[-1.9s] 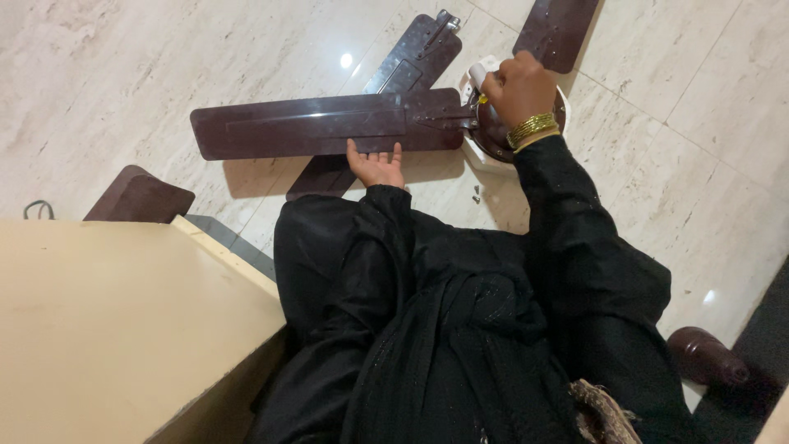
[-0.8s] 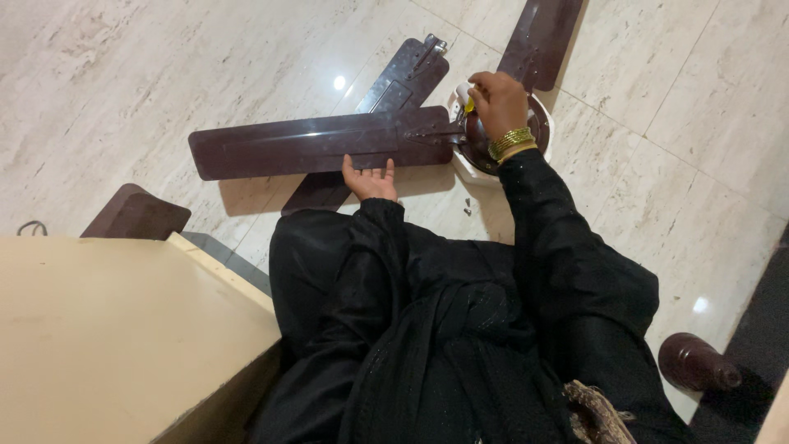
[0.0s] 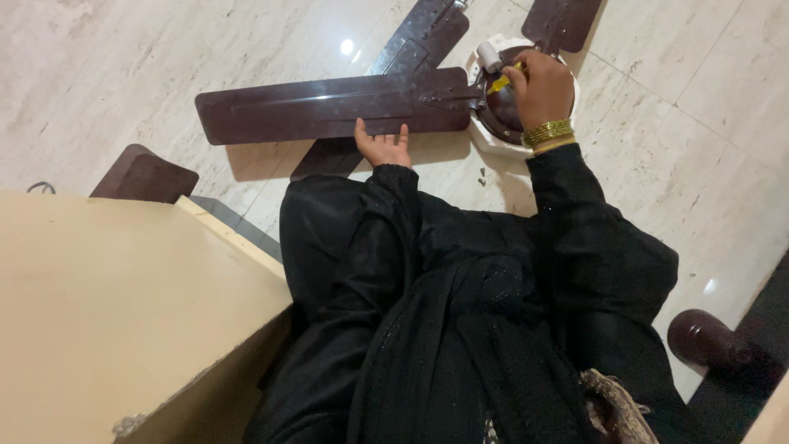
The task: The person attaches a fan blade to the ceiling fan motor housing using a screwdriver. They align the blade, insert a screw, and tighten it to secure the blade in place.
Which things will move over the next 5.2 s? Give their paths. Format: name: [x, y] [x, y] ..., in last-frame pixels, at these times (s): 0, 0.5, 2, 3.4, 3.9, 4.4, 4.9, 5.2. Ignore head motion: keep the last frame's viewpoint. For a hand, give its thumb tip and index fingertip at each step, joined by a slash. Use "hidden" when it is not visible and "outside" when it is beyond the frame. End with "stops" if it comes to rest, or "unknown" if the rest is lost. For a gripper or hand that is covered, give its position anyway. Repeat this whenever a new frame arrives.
brown ceiling fan motor with attached blades: [512, 104] [513, 103] [519, 102] [529, 94] [527, 95] [521, 97] stops
right hand: [505, 68]/[520, 67] [513, 76]/[526, 72] [504, 81]/[503, 67] [509, 78]/[502, 63] [490, 73]/[492, 63] [492, 77]/[510, 66] [491, 75]/[507, 75] [491, 80]/[501, 62]

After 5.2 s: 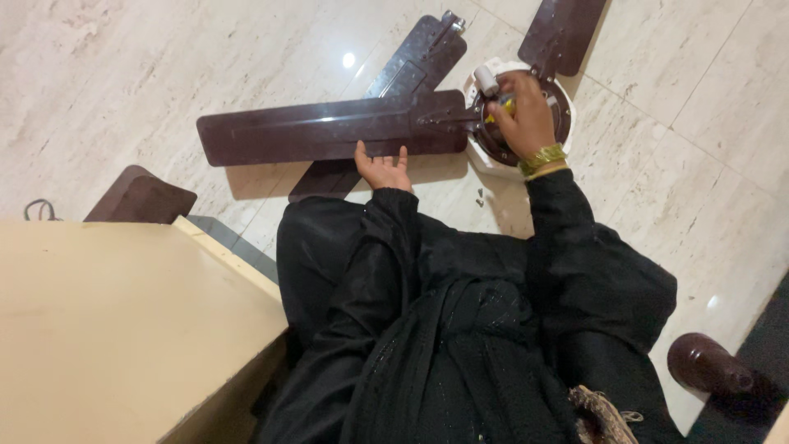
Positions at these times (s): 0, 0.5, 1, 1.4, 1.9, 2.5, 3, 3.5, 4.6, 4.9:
yellow screwdriver: [503, 110] [499, 103] [528, 108] [513, 126] [510, 125] [489, 113] [500, 114] [489, 113] [580, 169] [578, 165]
left hand: [360, 145]/[362, 143] [358, 141]/[365, 136] [360, 140]/[368, 138] [361, 143]/[370, 144] [360, 143]/[373, 139] [361, 146]/[368, 151] [361, 145]/[371, 142] [366, 142]/[367, 145] [375, 142]/[369, 150] [377, 143]/[371, 150]
right hand: [492, 104]/[502, 85] [499, 93]/[502, 84] [542, 105]/[544, 85] [528, 125]/[531, 105] [524, 126]/[526, 105] [486, 89]/[506, 94] [508, 107]/[513, 101] [491, 105]/[501, 102] [587, 166]/[591, 165] [586, 166]/[589, 164]

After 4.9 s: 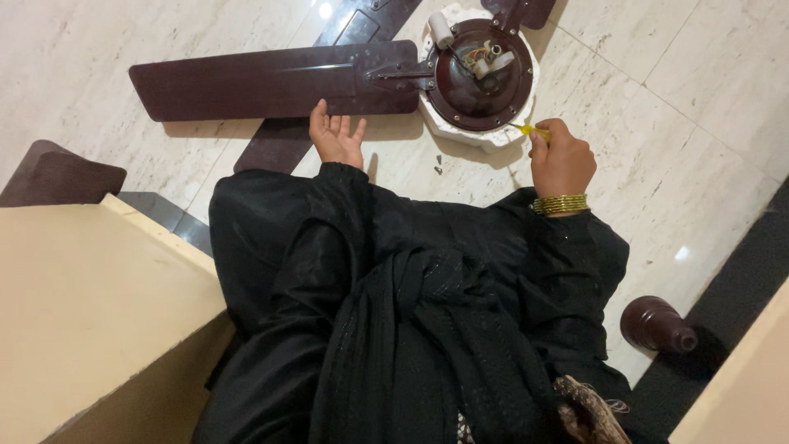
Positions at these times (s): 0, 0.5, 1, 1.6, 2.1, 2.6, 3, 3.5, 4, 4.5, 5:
brown ceiling fan motor with attached blades: [481, 74] [478, 75] [478, 66] [488, 75] [488, 65] [488, 65] [488, 65] [486, 65] [486, 65] [448, 81] [448, 81]
brown fan blade: [284, 141] [284, 141] [284, 141] [284, 141] [284, 141] [284, 141] [284, 141] [284, 141] [284, 141] [284, 141] [292, 79]
yellow screwdriver: [528, 130] [521, 137] [505, 129] [500, 101] [502, 111] [520, 127] [615, 144] [565, 155] [533, 177] [475, 171] [475, 184]
left hand: [322, 105]/[323, 113] [325, 101]/[321, 105] [316, 17]/[315, 16] outside [445, 100]/[426, 42] [467, 128]/[431, 67] [468, 124]/[430, 64] [463, 124]/[426, 63] [466, 124]/[426, 67] [309, 76]/[299, 66] [265, 100]/[255, 95]
right hand: [535, 131]/[539, 128] [521, 137]/[534, 135] [507, 129]/[512, 125] [503, 131]/[504, 126] [489, 128]/[493, 122] [501, 137]/[512, 128] [642, 113]/[644, 116] [596, 93]/[588, 106] [580, 129]/[561, 146] [467, 156]/[471, 157] [441, 168]/[439, 169]

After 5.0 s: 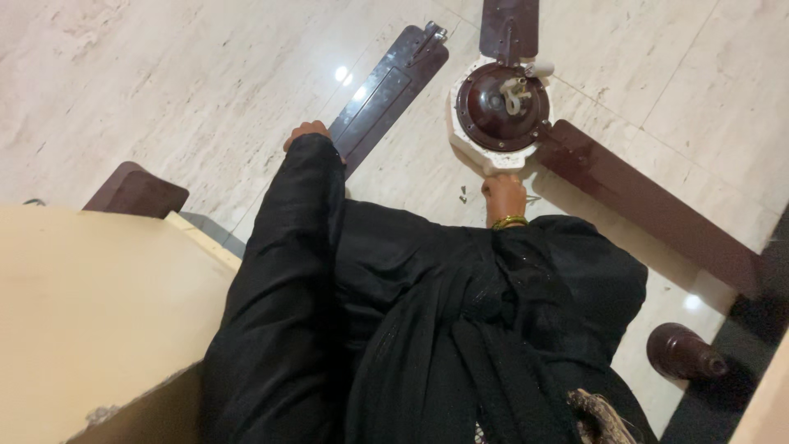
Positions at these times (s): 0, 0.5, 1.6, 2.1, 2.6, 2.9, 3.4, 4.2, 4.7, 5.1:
brown fan blade: [372, 105] [374, 105] [373, 102] [375, 104] [369, 109] [364, 111] [364, 90] [396, 154] stops
yellow screwdriver: [530, 197] [511, 194] stops
small metal screws: [464, 194] hidden [458, 194] [457, 195] [461, 189] [464, 191] [486, 178] [489, 191] stops
left hand: [319, 134]/[310, 130] [324, 135]/[313, 132] [329, 134]/[320, 129] [322, 133]/[316, 130] [346, 155]/[316, 141] [348, 127]/[318, 123] [330, 92]/[317, 110] [365, 112]/[346, 129] stops
right hand: [485, 190]/[484, 191] [458, 191]/[455, 174] [456, 193]/[457, 194] [457, 198]/[458, 193] [461, 194]/[461, 189] [466, 187]/[466, 182] [492, 179]/[490, 171] [503, 164]/[492, 173] [502, 166]/[486, 175] [501, 166]/[486, 176]

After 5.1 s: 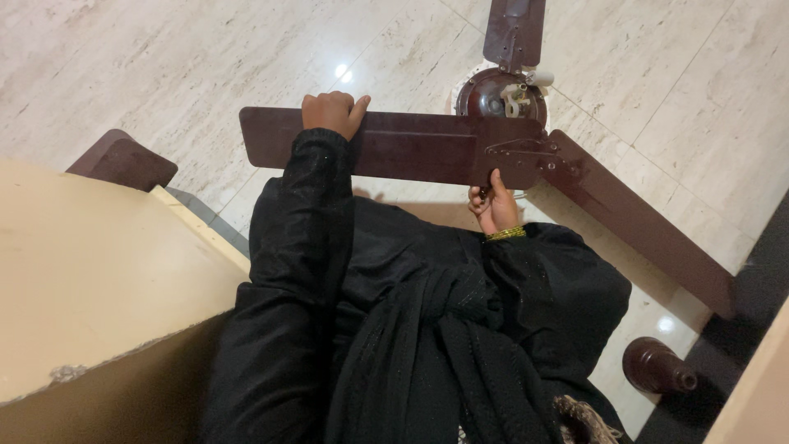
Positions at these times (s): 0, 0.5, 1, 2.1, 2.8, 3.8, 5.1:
brown fan blade: [397, 146] [398, 148] [396, 154] [355, 153] [349, 156] [349, 157] [338, 149]
small metal screws: [482, 195] [466, 197] hidden hidden hidden hidden [500, 184]
left hand: [368, 97]/[348, 118] [370, 101]/[349, 120] [409, 116]/[391, 95] [408, 139]/[373, 138] [408, 141]/[373, 138] [407, 142]/[373, 143] [391, 122]/[357, 127]
right hand: [499, 170]/[484, 178] [483, 172]/[468, 181] [450, 176]/[438, 190] [427, 175]/[414, 188] [428, 176]/[417, 189] [425, 176]/[417, 187] [513, 168]/[507, 167]

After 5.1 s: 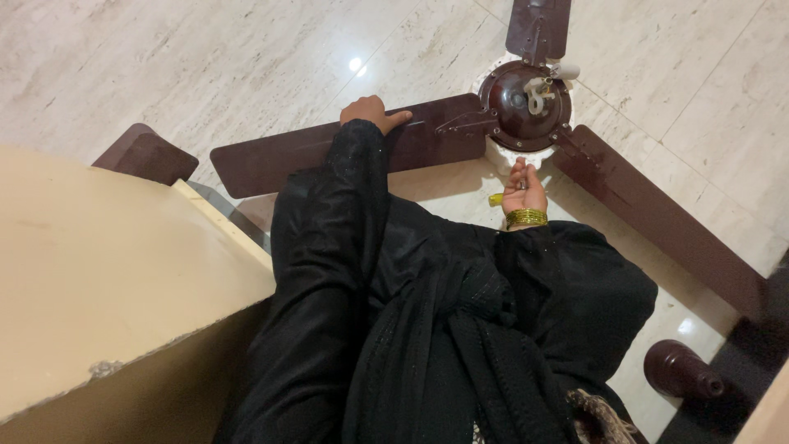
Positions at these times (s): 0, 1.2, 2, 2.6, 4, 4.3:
small metal screws: [520, 180] [524, 174] [512, 136] [484, 103] hidden hidden
right hand: [534, 164]/[528, 163] [535, 164]/[524, 163] [519, 139]/[516, 134] [484, 100]/[487, 93] [481, 97]/[491, 94] [481, 98]/[490, 99]

